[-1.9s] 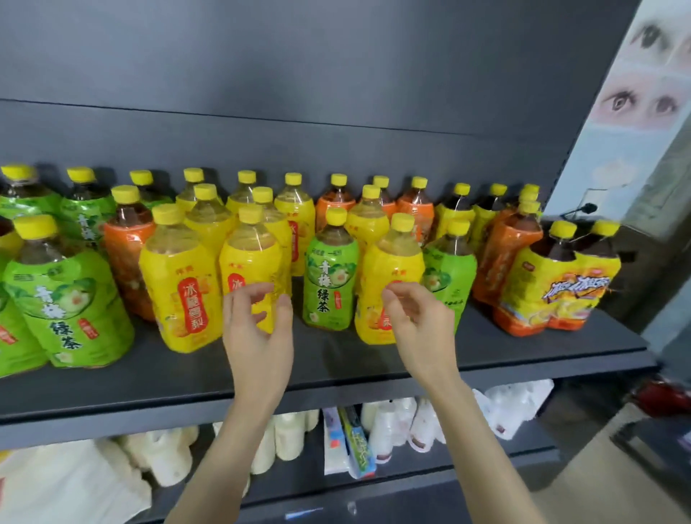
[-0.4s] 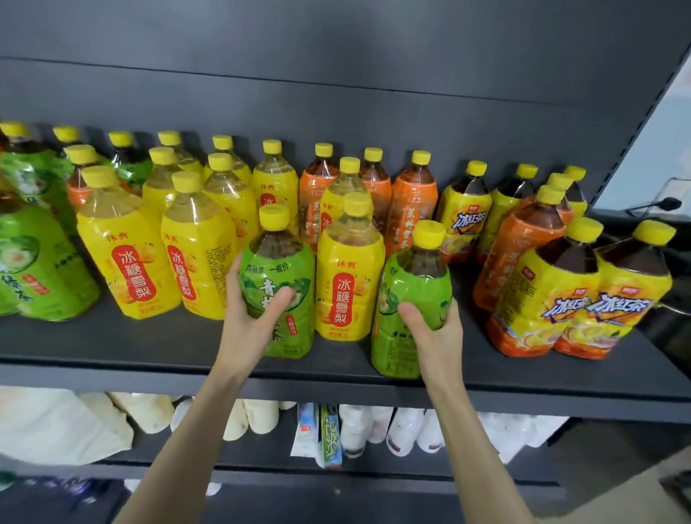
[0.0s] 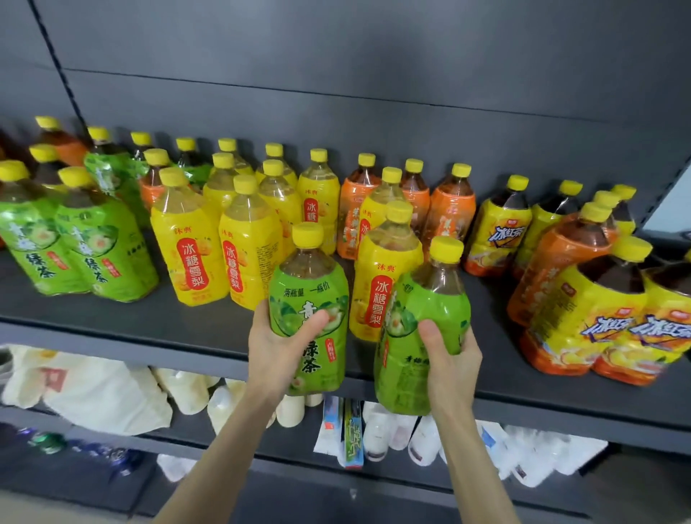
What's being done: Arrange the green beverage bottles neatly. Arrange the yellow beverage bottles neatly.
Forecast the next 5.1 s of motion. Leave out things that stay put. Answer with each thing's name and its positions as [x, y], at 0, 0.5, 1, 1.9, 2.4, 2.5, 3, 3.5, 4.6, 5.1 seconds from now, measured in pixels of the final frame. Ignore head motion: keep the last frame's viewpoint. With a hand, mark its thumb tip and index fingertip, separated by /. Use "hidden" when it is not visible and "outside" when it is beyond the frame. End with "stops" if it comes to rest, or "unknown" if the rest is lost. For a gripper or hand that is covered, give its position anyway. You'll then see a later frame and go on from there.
green plum tea bottle: [309, 316] outside outside [2, 230] [1, 231] outside outside stops
green plum tea bottle: [423, 330] [126, 342] outside [52, 236] [20, 229] [32, 232] [39, 234] stops
yellow-labelled iced black tea bottle: [52, 178] [52, 178] [52, 178] [52, 178] [52, 178] [52, 178] [52, 178] [52, 178] outside outside
left hand: [326, 315]/[298, 290] outside/[33, 316] outside [11, 233]/[7, 220] [5, 235]/[3, 210] outside/[7, 212] outside outside outside outside
right hand: [420, 326]/[426, 307] [118, 333]/[163, 309] outside/[11, 258] [8, 225]/[100, 221] outside/[60, 207] outside/[77, 211] outside/[4, 200] outside outside/[16, 130] outside

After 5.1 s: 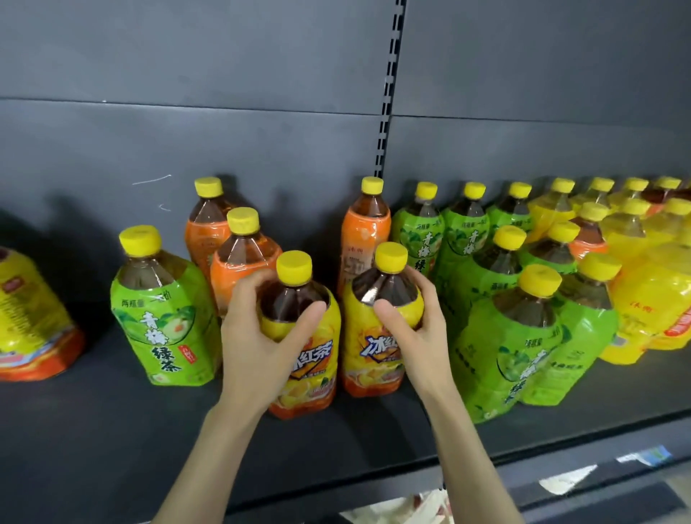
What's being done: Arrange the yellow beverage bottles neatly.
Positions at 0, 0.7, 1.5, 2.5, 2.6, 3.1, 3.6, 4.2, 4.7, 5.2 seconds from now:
yellow-labelled iced black tea bottle: [300, 340] [302, 387] outside outside outside outside outside outside outside outside
yellow-labelled iced black tea bottle: [380, 324] [409, 382] outside outside outside outside outside outside outside outside
left hand: [319, 298]/[291, 267] [322, 398]/[292, 335] outside outside outside outside outside outside outside outside
right hand: [375, 304]/[396, 267] [416, 378]/[410, 351] outside outside outside outside outside outside outside outside

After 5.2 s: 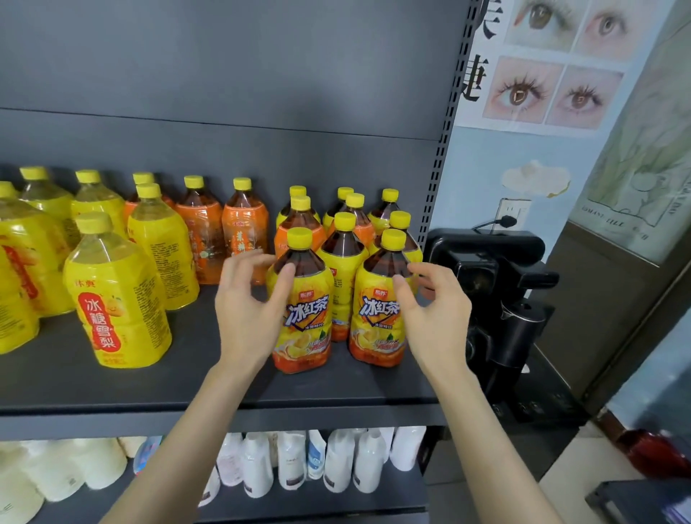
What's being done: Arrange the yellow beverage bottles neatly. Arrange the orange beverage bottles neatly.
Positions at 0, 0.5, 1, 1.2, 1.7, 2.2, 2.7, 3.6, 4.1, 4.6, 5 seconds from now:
orange jasmine honey tea bottle: [298, 229] [298, 229] [292, 235] [268, 239] [186, 264] [158, 288] [93, 296] [67, 327] [84, 297] [80, 262] [88, 261]
orange jasmine honey tea bottle: [357, 224] [357, 224] [347, 232] [336, 232] [253, 258] [237, 277] [205, 296] [190, 325] [188, 292] [187, 259] [182, 255]
left hand: [289, 264]/[278, 256] [304, 191]/[294, 187] [307, 196]/[307, 207] [280, 191]/[279, 200] [198, 196]/[187, 196] [169, 207]/[149, 210] [135, 214]/[138, 223] [90, 312]/[102, 288] [116, 273]/[107, 267] [111, 254]/[109, 245] [119, 255]/[116, 239]
right hand: [396, 275]/[405, 264] [349, 183]/[354, 181] [343, 203]/[346, 192] [328, 202]/[330, 192] [242, 203]/[244, 198] [215, 215]/[226, 208] [189, 218]/[215, 214] [156, 315]/[228, 296] [169, 274]/[221, 267] [172, 249]/[231, 244] [168, 240]/[231, 240]

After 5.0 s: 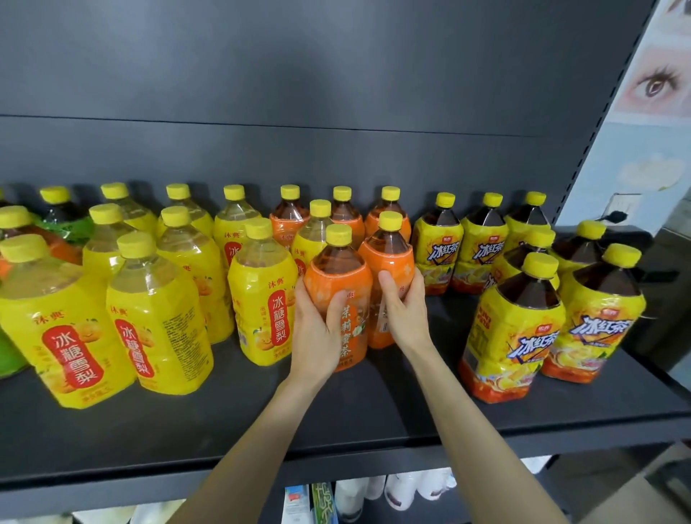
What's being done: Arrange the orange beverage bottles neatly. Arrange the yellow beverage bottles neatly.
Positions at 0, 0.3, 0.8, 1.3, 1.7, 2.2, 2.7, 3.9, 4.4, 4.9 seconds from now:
yellow pear drink bottle: [266, 296] [266, 296] [266, 296] [253, 298] [222, 332] [186, 406] [223, 406] [4, 394] [42, 363] [70, 359]
yellow pear drink bottle: [315, 238] [315, 238] [315, 238] [313, 255] [262, 264] [271, 342] [317, 386] [107, 376] [86, 362] [115, 348]
left hand: [342, 288]/[304, 266] [324, 291]/[306, 294] [274, 220]/[249, 214] [264, 235]/[262, 245] [227, 262]/[231, 263] [190, 313]/[192, 315] [236, 331]/[199, 296] outside outside outside
right hand: [377, 267]/[404, 258] [391, 284]/[406, 270] [314, 202]/[322, 192] [302, 216]/[310, 204] [247, 227]/[253, 209] [255, 270]/[255, 236] [303, 331]/[331, 284] [62, 364]/[158, 303] [47, 343]/[139, 307] [59, 332]/[173, 298]

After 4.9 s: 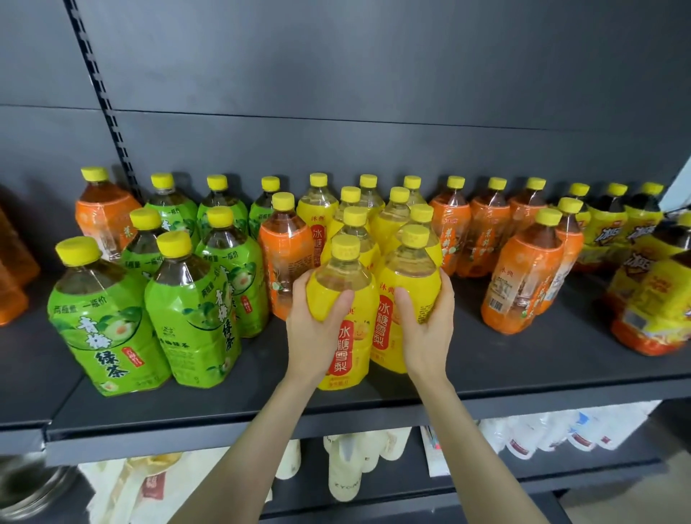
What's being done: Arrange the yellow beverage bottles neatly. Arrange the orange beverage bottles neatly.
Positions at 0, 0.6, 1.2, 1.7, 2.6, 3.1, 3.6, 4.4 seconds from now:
orange jasmine honey tea bottle: [286, 255] [286, 255] [286, 255] [282, 266] [175, 283] outside outside [1, 289]
orange jasmine honey tea bottle: [9, 292] [9, 292] [9, 292] [9, 292] [9, 292] [9, 292] [9, 292] outside
left hand: [348, 290]/[322, 265] [275, 268]/[278, 266] [206, 225]/[214, 234] [196, 221]/[209, 233] [132, 233]/[173, 220] outside outside outside
right hand: [398, 286]/[437, 265] [382, 268]/[376, 267] [260, 202]/[285, 185] [272, 214]/[300, 208] [141, 155]/[157, 135] outside outside outside/[24, 260]

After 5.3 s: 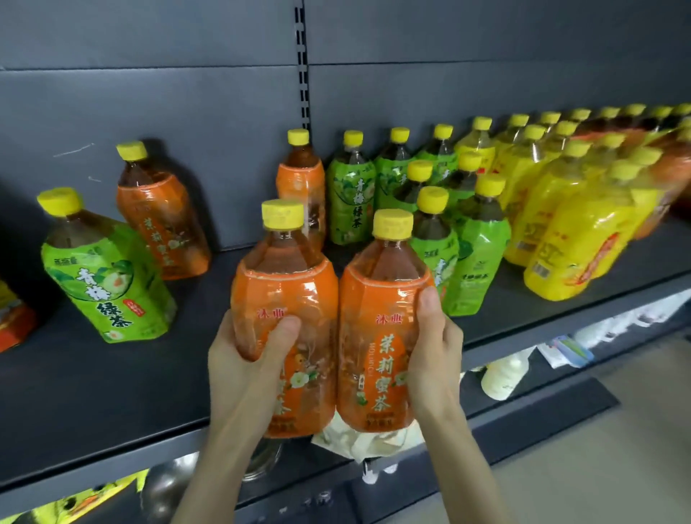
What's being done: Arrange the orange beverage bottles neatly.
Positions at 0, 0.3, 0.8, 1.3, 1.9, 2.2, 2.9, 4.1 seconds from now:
orange jasmine honey tea bottle: [385, 326] [667, 395] outside outside outside outside [690, 176] hidden
orange jasmine honey tea bottle: [284, 324] [516, 390] outside outside [673, 197] [656, 185] [655, 181] hidden
left hand: [293, 326]/[277, 304] [574, 401]/[515, 371] outside outside outside/[648, 192] outside/[630, 177] [670, 205]/[638, 197] [560, 397]/[505, 382]
right hand: [421, 288]/[385, 308] outside/[655, 375] outside outside outside outside/[690, 172] outside [549, 329]/[525, 319]

